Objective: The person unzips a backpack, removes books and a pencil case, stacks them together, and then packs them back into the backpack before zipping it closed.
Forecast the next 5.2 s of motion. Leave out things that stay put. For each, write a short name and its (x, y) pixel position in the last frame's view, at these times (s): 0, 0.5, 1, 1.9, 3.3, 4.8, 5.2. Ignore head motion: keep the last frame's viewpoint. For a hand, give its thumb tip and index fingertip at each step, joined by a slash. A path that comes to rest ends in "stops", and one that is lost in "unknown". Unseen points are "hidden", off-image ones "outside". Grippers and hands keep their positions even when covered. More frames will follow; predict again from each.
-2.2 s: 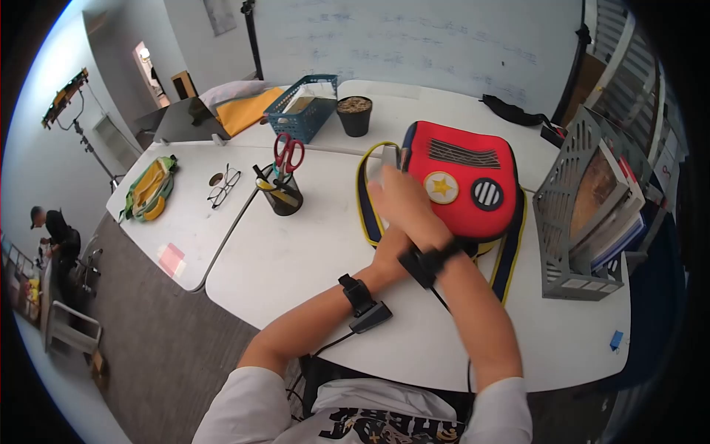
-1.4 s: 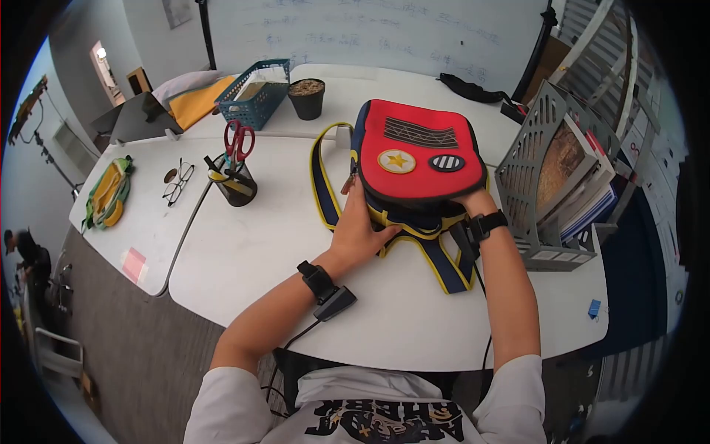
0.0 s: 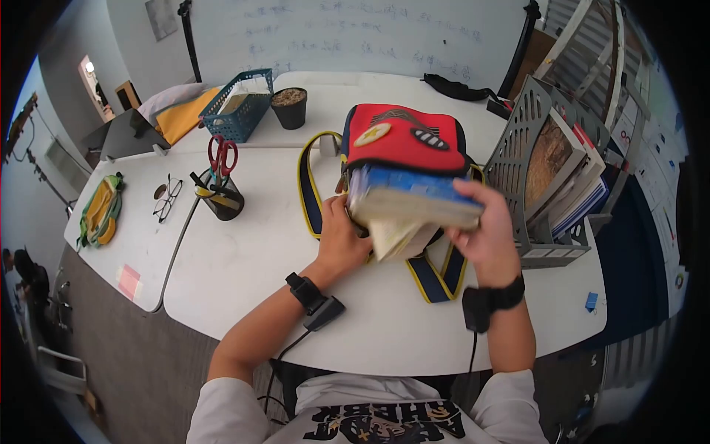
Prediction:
red backpack with yellow-trimmed straps: (405, 155) (409, 172) (409, 172) (406, 171) (413, 172) stops
stack of books with orange and blue cover: (413, 200) (414, 255) (452, 288) (432, 284) (395, 297) (352, 319) (355, 307)
bundle of plastic folders with papers: hidden hidden hidden (399, 204) hidden (413, 302) (410, 304)
left hand: (380, 233)/(346, 195) (369, 219)/(383, 223) (401, 330)/(411, 277) (395, 314)/(403, 271) (377, 281)/(381, 287) (357, 247)/(336, 233) (361, 313)/(335, 285)
right hand: (460, 180)/(451, 185) (443, 264)/(439, 243) (446, 317)/(448, 290) (428, 184)/(428, 160) (445, 176)/(436, 166) (455, 316)/(450, 287) (456, 313)/(454, 297)

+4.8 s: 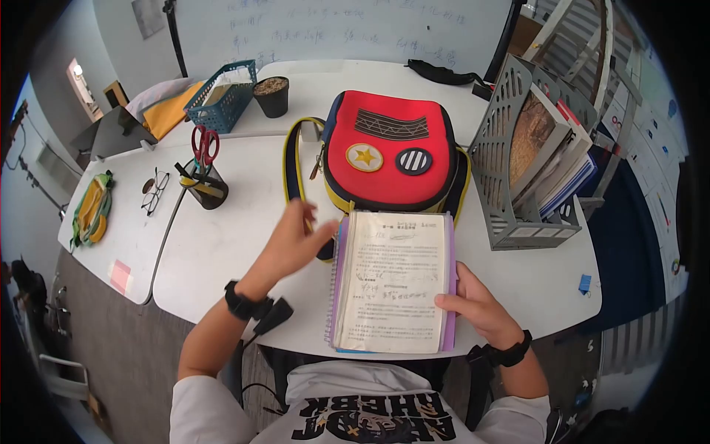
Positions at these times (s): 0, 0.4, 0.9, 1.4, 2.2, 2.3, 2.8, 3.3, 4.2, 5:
stack of books with orange and blue cover: (332, 300) (334, 288) (331, 279) (402, 216) (395, 212) (395, 222) (404, 243) (401, 254) (403, 271) (383, 305)
bundle of plastic folders with papers: (395, 282) (392, 285) (388, 285) (410, 257) (406, 261) (409, 270) (535, 268) (457, 167) (401, 221) (438, 339)
left hand: (336, 227)/(315, 215) (340, 294)/(314, 266) (366, 301)/(351, 265) (380, 284)/(347, 192) (354, 315)/(340, 223) (350, 320)/(345, 225) (368, 284)/(371, 239) (370, 273)/(349, 212) (367, 306)/(346, 228) (369, 289)/(374, 280)
right hand: (438, 295)/(432, 266) (440, 292)/(438, 278) (412, 310)/(414, 267) (431, 282)/(464, 193) (429, 307)/(447, 252) (428, 308)/(441, 260) (561, 297)/(571, 269) (488, 224)/(489, 191) (417, 315)/(440, 244) (423, 308)/(424, 286)

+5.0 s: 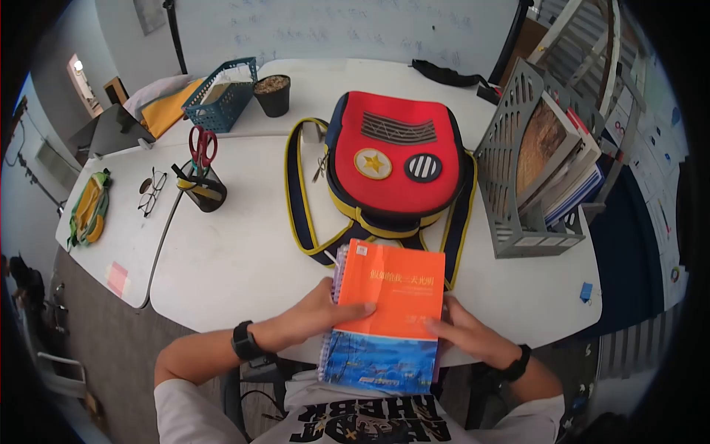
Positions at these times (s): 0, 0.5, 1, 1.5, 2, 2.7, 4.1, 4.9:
red backpack with yellow-trimmed straps: (397, 158) (397, 158) (400, 141) (395, 132) (399, 142) stops
stack of books with orange and blue cover: (386, 316) (403, 272) (401, 274) (401, 274) (401, 274) (409, 287) (407, 186) (473, 153)
bundle of plastic folders with papers: (440, 350) (452, 310) hidden hidden hidden (449, 327) (459, 171) (425, 137)
translucent teal pencil case: hidden hidden hidden (377, 157) (404, 269) (401, 280) (354, 207) (503, 144)
left hand: (373, 301)/(376, 290) (380, 260)/(354, 259) (355, 110)/(349, 109) (358, 121)/(355, 116) (352, 193)/(336, 168) (393, 284)/(372, 258) (327, 187)/(366, 184) (386, 191)/(406, 160)
right hand: (427, 321)/(428, 295) (458, 253)/(466, 244) (404, 149)/(406, 140) (376, 138)/(375, 136) (443, 296)/(438, 267) (447, 270)/(436, 254) (520, 271)/(464, 183) (544, 222)/(509, 182)

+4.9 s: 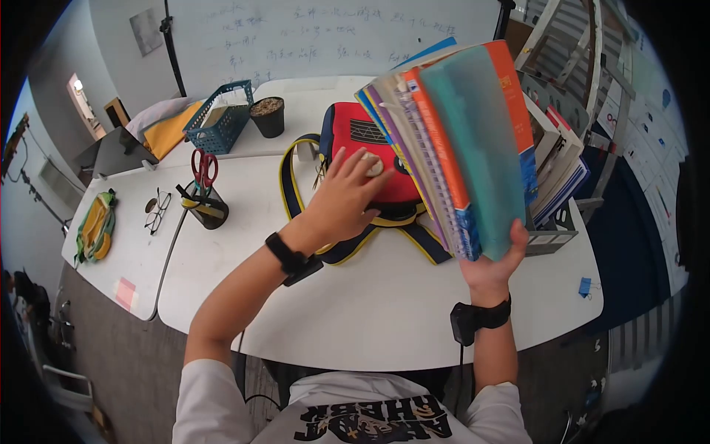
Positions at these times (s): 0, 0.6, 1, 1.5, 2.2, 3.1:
red backpack with yellow-trimmed straps: (372, 153) (386, 121) (386, 133) (388, 134) (395, 151) (387, 159)
stack of books with orange and blue cover: (449, 161) (405, 182) (406, 191) (401, 187) (404, 174) hidden
bundle of plastic folders with papers: (405, 150) (367, 236) (387, 209) (380, 204) (400, 187) hidden
translucent teal pencil case: (477, 150) (400, 207) (418, 177) (409, 169) hidden hidden
left hand: (373, 202)/(389, 172) (372, 90)/(366, 90) (391, 154)/(402, 138) (348, 126)/(363, 107) (392, 145)/(399, 133) (329, 173)/(328, 162)
right hand: (523, 220)/(488, 185) (461, 218)/(446, 200) (434, 173)/(417, 170) (448, 181)/(429, 175) (404, 162)/(399, 171) (338, 210)/(337, 202)

